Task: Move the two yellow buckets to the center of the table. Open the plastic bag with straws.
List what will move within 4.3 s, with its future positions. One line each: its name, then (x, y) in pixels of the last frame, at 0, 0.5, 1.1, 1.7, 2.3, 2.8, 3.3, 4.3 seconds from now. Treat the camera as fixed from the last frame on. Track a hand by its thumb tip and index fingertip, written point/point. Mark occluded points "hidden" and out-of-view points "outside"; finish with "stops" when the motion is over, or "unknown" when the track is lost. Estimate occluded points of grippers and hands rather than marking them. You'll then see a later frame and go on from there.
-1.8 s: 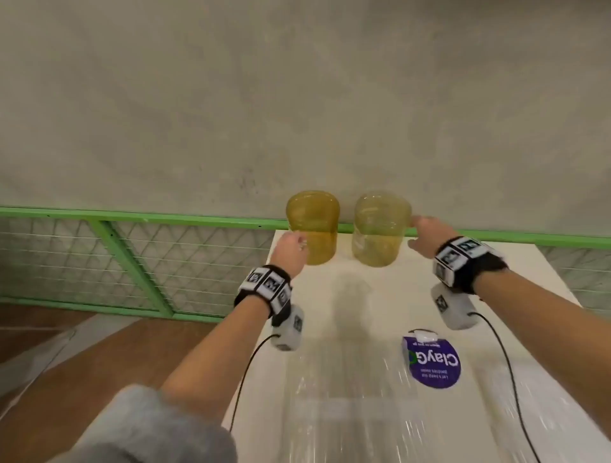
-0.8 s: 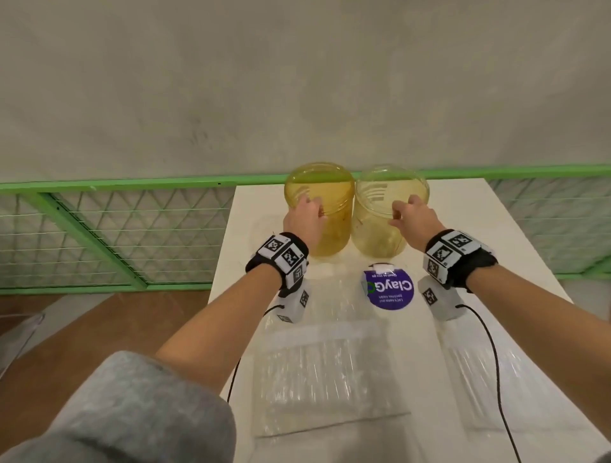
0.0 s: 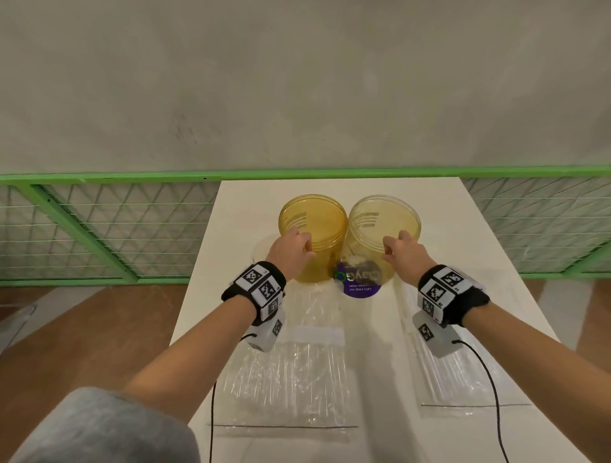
clear zip bag of straws: (291, 363) (294, 359) (233, 370) (232, 353) (231, 346) (244, 339) (247, 334) (257, 321)
left hand: (312, 250)/(306, 248) (338, 365)/(346, 334) (275, 322)/(254, 306) (302, 311)/(302, 307) (287, 288)/(289, 291) (308, 299)/(303, 268) (283, 294)/(297, 292) (270, 298)/(278, 267)
right hand: (384, 253)/(387, 250) (343, 355)/(350, 354) (312, 324)/(313, 324) (307, 322)/(306, 321) (311, 303)/(312, 307) (312, 304)/(318, 299) (321, 324)/(317, 301) (331, 341)/(322, 306)

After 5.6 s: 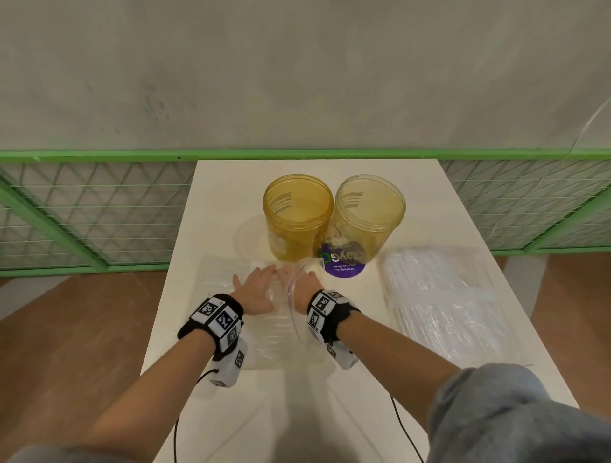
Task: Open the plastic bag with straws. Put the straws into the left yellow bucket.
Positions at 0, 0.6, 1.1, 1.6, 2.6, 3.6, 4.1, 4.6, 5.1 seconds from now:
clear zip bag of straws: (256, 313) (257, 312) (255, 318) (253, 323) (257, 325) (246, 334) stops
bundle of clear straws: hidden hidden hidden (287, 288) (315, 231) (306, 262) (319, 233) (340, 222) (332, 208)
left hand: (268, 307)/(274, 264) (274, 311)/(277, 264) (276, 310)/(277, 267) (274, 312)/(274, 273) (278, 293)/(277, 252) (339, 278)/(306, 247) (334, 244)/(332, 228) (322, 271)/(322, 251) (304, 239)/(319, 237)
right hand: (290, 290)/(285, 266) (285, 289)/(286, 277) (289, 288)/(288, 288) (302, 294)/(305, 285) (348, 272)/(346, 257) (292, 232)/(288, 241) (301, 235)/(308, 214) (325, 200)/(339, 184) (313, 198)/(317, 191)

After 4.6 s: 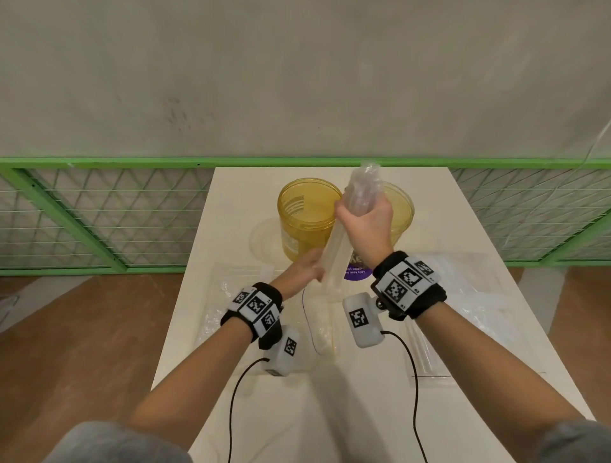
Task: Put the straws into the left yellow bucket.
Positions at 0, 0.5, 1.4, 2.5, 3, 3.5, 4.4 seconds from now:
bundle of clear straws: (349, 224) (343, 211) (324, 195) (306, 201) stops
left hand: (332, 270)/(332, 252) (315, 240)/(329, 238) (308, 234)/(302, 232) (288, 287)/(281, 273) (301, 300)/(280, 274) (306, 310)/(281, 271) (304, 330)/(285, 281)
right hand: (335, 201)/(349, 186) (324, 199)/(329, 192) (302, 188)/(328, 171) unknown

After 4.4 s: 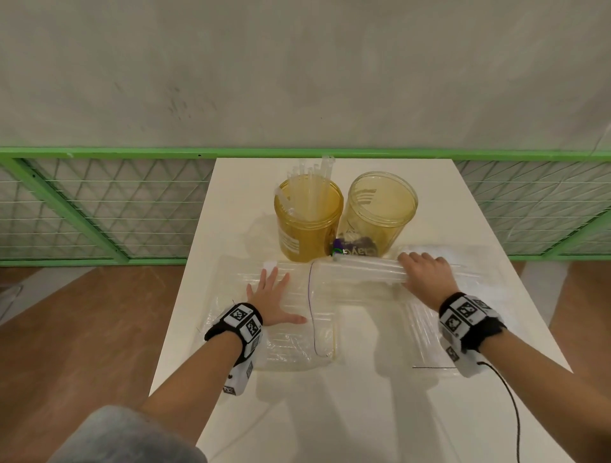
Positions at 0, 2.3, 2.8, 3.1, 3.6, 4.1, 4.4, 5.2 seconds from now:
bundle of clear straws: (382, 270) (304, 259) (342, 234) (349, 218) (350, 218) (342, 147) (315, 166) (297, 195)
right hand: (408, 292)/(408, 271) (296, 242)/(286, 244) (321, 229)/(332, 205) (319, 223)/(336, 198) (325, 214)/(335, 208) (319, 155)/(324, 149) (308, 178)/(309, 176) (314, 161)/(313, 153)

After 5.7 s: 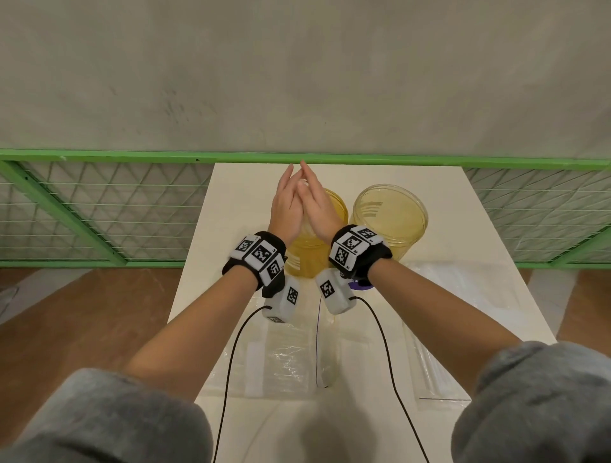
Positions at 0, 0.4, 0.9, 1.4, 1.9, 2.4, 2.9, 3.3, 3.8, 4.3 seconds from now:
clear zip bag of straws: (277, 342) (277, 342) (269, 341) (265, 345) (265, 342) (268, 342) (268, 343) (271, 344) (257, 391) (257, 391)
bundle of clear straws: hidden hidden hidden hidden hidden (297, 321) (371, 317) (375, 277) (315, 235) (313, 249)
left hand: (299, 183)/(303, 167) (285, 192)/(278, 168) (286, 311)/(288, 290) (286, 310)/(286, 290) (291, 327)/(287, 291) (291, 346)/(287, 292) (291, 346)/(287, 293) (293, 346)/(288, 293) (357, 275)/(343, 244) (332, 265)/(325, 258)
right hand: (300, 182)/(302, 164) (312, 185)/(310, 166) (313, 337)/(310, 317) (298, 349)/(299, 310) (298, 331)/(296, 302) (303, 323)/(300, 309) (394, 316)/(383, 303) (421, 306)/(415, 290) (323, 273)/(328, 252) (303, 301)/(320, 258)

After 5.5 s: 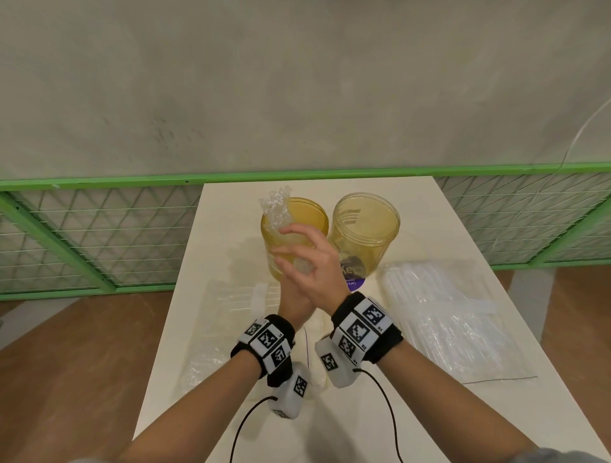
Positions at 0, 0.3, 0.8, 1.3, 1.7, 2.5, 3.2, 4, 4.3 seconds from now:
bundle of clear straws: (300, 263) (311, 260) (327, 257) (343, 254) (347, 226) (320, 171) (293, 190) (287, 198) hidden
right hand: (279, 253)/(272, 248) (284, 266)/(277, 271) (290, 270)/(292, 275) (333, 230)/(355, 208) (323, 222)/(334, 210) (301, 167)/(307, 166) (276, 194)/(294, 192) (273, 193)/(307, 160) (280, 187)/(275, 178)

